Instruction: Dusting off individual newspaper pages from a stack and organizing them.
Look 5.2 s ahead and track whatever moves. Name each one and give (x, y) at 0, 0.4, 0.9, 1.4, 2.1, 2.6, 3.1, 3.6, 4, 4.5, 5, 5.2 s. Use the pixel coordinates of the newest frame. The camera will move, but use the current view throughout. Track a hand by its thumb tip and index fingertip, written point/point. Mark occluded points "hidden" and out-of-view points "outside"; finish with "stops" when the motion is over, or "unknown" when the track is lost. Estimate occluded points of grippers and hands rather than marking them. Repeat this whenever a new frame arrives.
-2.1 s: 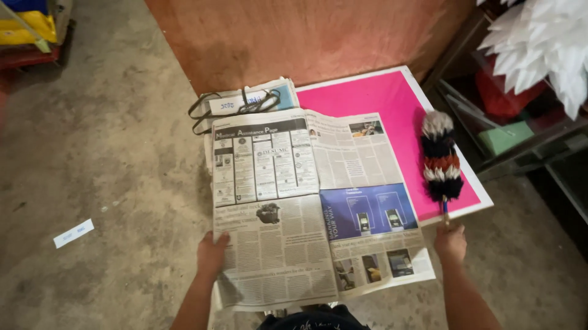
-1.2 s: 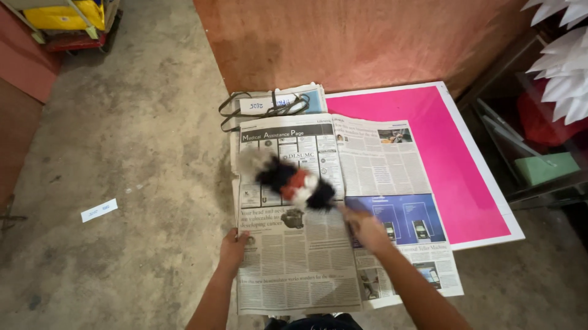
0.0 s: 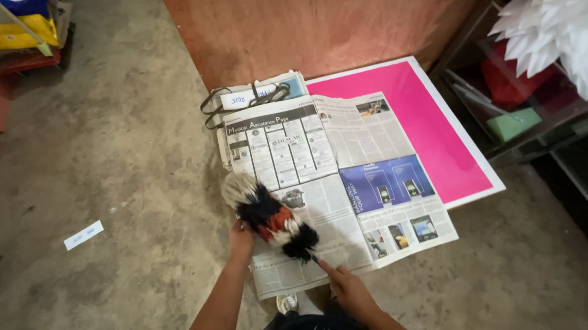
striped yarn duster: (276, 222) (345, 214) (327, 262) (353, 227) (419, 179) (450, 165) (366, 133) (454, 121) (456, 126) stops
newspaper with 'Japan reaffirms support' headline: (335, 188) (326, 193) (334, 191) (324, 193) (333, 195) (339, 193) (340, 189) (342, 189) (344, 189) (328, 188) (304, 177) (305, 186)
left hand: (249, 223)/(247, 219) (249, 222)/(250, 222) (249, 221)/(249, 219) (244, 222)/(243, 222) (249, 222)/(249, 222) (250, 221)/(251, 223) (251, 224)/(252, 224) (250, 224)/(251, 224) (255, 222)/(252, 222) (258, 224)/(247, 207) (236, 212)/(258, 213) (260, 219)/(260, 218)
right hand: (337, 283)/(323, 257) (373, 293)/(368, 272) outside (391, 313)/(384, 288) (433, 260)/(428, 240) (446, 230)/(446, 212) (394, 190)/(386, 170) (455, 171)/(459, 160) (465, 211)/(488, 220) (411, 198)/(407, 200) (299, 265)/(291, 254) (299, 279)/(292, 268)

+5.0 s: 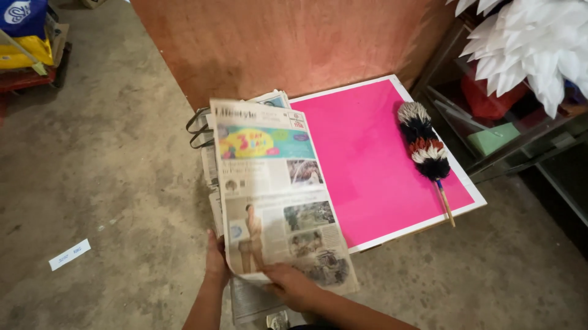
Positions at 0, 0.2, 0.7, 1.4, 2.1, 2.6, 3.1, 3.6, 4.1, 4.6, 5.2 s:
striped yarn duster: (425, 147) (425, 147) (424, 144) (276, 192) (276, 149) (326, 198) (283, 275) (281, 291) (321, 218) (316, 174) (273, 160)
newspaper with 'Japan reaffirms support' headline: (278, 197) (279, 206) (277, 206) (280, 211) (274, 207) (275, 205) (275, 204) (275, 203) (269, 204) (272, 208) (281, 210)
left hand: (209, 233)/(235, 233) (235, 240)/(236, 238) (235, 238)/(233, 241) (237, 244)/(228, 232) (235, 244)/(227, 233) (234, 242)/(232, 239) (227, 244)/(231, 239) (229, 243)/(230, 239) (228, 239)/(228, 235) (231, 240)/(230, 237) (238, 222)/(228, 214)
right hand: (269, 288)/(262, 276) (269, 303)/(262, 291) (431, 203)/(448, 190) (334, 228)/(324, 218) (332, 203)/(322, 193) (360, 267)/(356, 257) outside/(339, 325) outside (356, 308)/(353, 283) (343, 238)/(344, 233) (322, 213)/(314, 205)

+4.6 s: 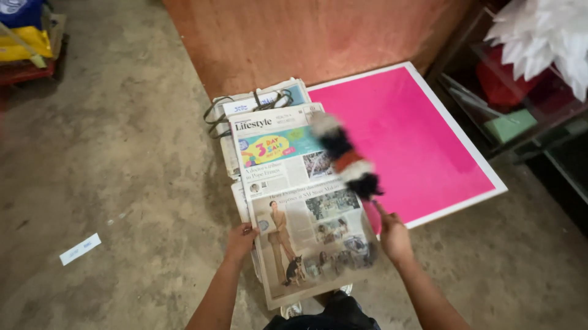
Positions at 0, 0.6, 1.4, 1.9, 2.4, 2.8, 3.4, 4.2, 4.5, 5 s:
striped yarn duster: (347, 161) (298, 151) (405, 146) (419, 153) (301, 223) (421, 186) (435, 218) (317, 222) (425, 196) (392, 193)
newspaper with 'Japan reaffirms support' headline: (296, 197) (304, 200) (314, 185) (307, 222) (316, 209) (320, 218) (324, 200) (332, 204) stops
left hand: (257, 229)/(254, 227) (263, 211)/(251, 204) (262, 188)/(265, 177) (237, 197)/(244, 194) (255, 207)/(251, 201) (272, 203)/(262, 207) (294, 175)/(295, 171) (315, 255)/(320, 247) (314, 253)/(322, 239) (313, 255)/(318, 244)
right hand: (374, 224)/(375, 219) (349, 201)/(340, 193) (419, 206)/(419, 194) (429, 215)/(428, 202) (367, 276)/(353, 256) (443, 262)/(441, 245) (454, 302)/(453, 280) (379, 272)/(366, 253) (431, 273)/(431, 254) (429, 259)/(423, 238)

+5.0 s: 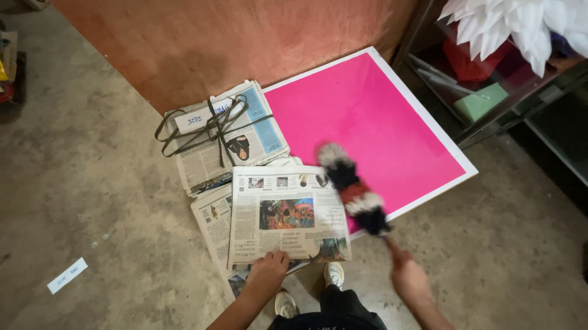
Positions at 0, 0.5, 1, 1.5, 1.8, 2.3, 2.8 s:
striped yarn duster: (355, 193) (376, 197) (373, 184) (355, 165) stops
newspaper with 'Japan reaffirms support' headline: (288, 215) (268, 224) (267, 225) (266, 228) (265, 227) (266, 226) (269, 225)
left hand: (276, 270)/(280, 257) (242, 272)/(244, 266) (241, 280)/(245, 263) (240, 281)/(246, 267) (240, 278)/(245, 266) (239, 280)/(246, 267) (255, 277)/(262, 256)
right hand: (393, 261)/(387, 239) (417, 266)/(412, 246) (408, 250)/(405, 231) (328, 190)/(325, 184) (325, 186)/(323, 188) (413, 175)/(412, 174) (371, 229)/(376, 209)

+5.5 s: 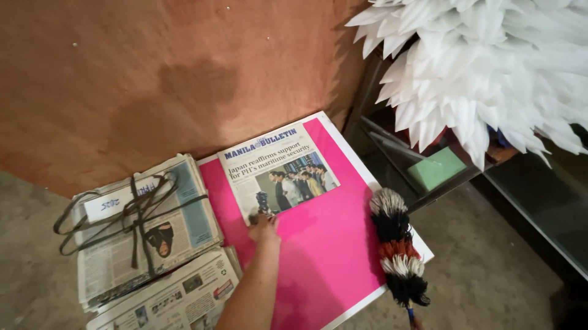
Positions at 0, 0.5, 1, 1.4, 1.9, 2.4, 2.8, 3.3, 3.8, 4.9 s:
striped yarn duster: hidden hidden (367, 247) (353, 283) outside stops
newspaper with 'Japan reaffirms support' headline: (279, 171) (286, 170) (296, 156) stops
newspaper with 'World mourns' headline: (179, 304) (179, 304) (179, 304) (179, 304) outside outside outside outside outside outside
left hand: (260, 217)/(256, 220) (267, 211)/(269, 207) (267, 296)/(264, 281) outside outside outside outside outside outside outside

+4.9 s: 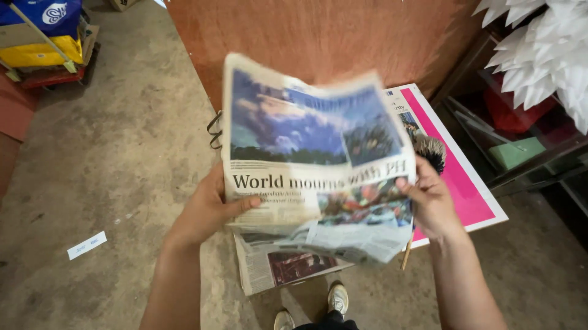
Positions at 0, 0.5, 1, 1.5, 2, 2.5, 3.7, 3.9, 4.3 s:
striped yarn duster: (430, 156) (430, 156) (430, 156) (416, 168) (255, 171) (296, 167) (348, 281) (367, 269) (278, 225)
newspaper with 'World mourns' headline: (317, 170) (303, 207) (298, 206) (298, 211) (295, 210) (288, 214) stops
left hand: (264, 210)/(253, 171) (266, 195)/(250, 193) (257, 203)/(241, 197) (251, 214)/(244, 219) (252, 214)/(247, 221) (247, 214)/(242, 217) (244, 211)/(243, 214) (243, 211)/(242, 215) (248, 220)/(239, 210)
right hand: (399, 181)/(401, 155) (338, 197)/(347, 177) (366, 194)/(381, 183) (415, 230)/(416, 231) (301, 231)/(296, 214) (329, 251)/(327, 251) outside outside (322, 286)/(320, 260)

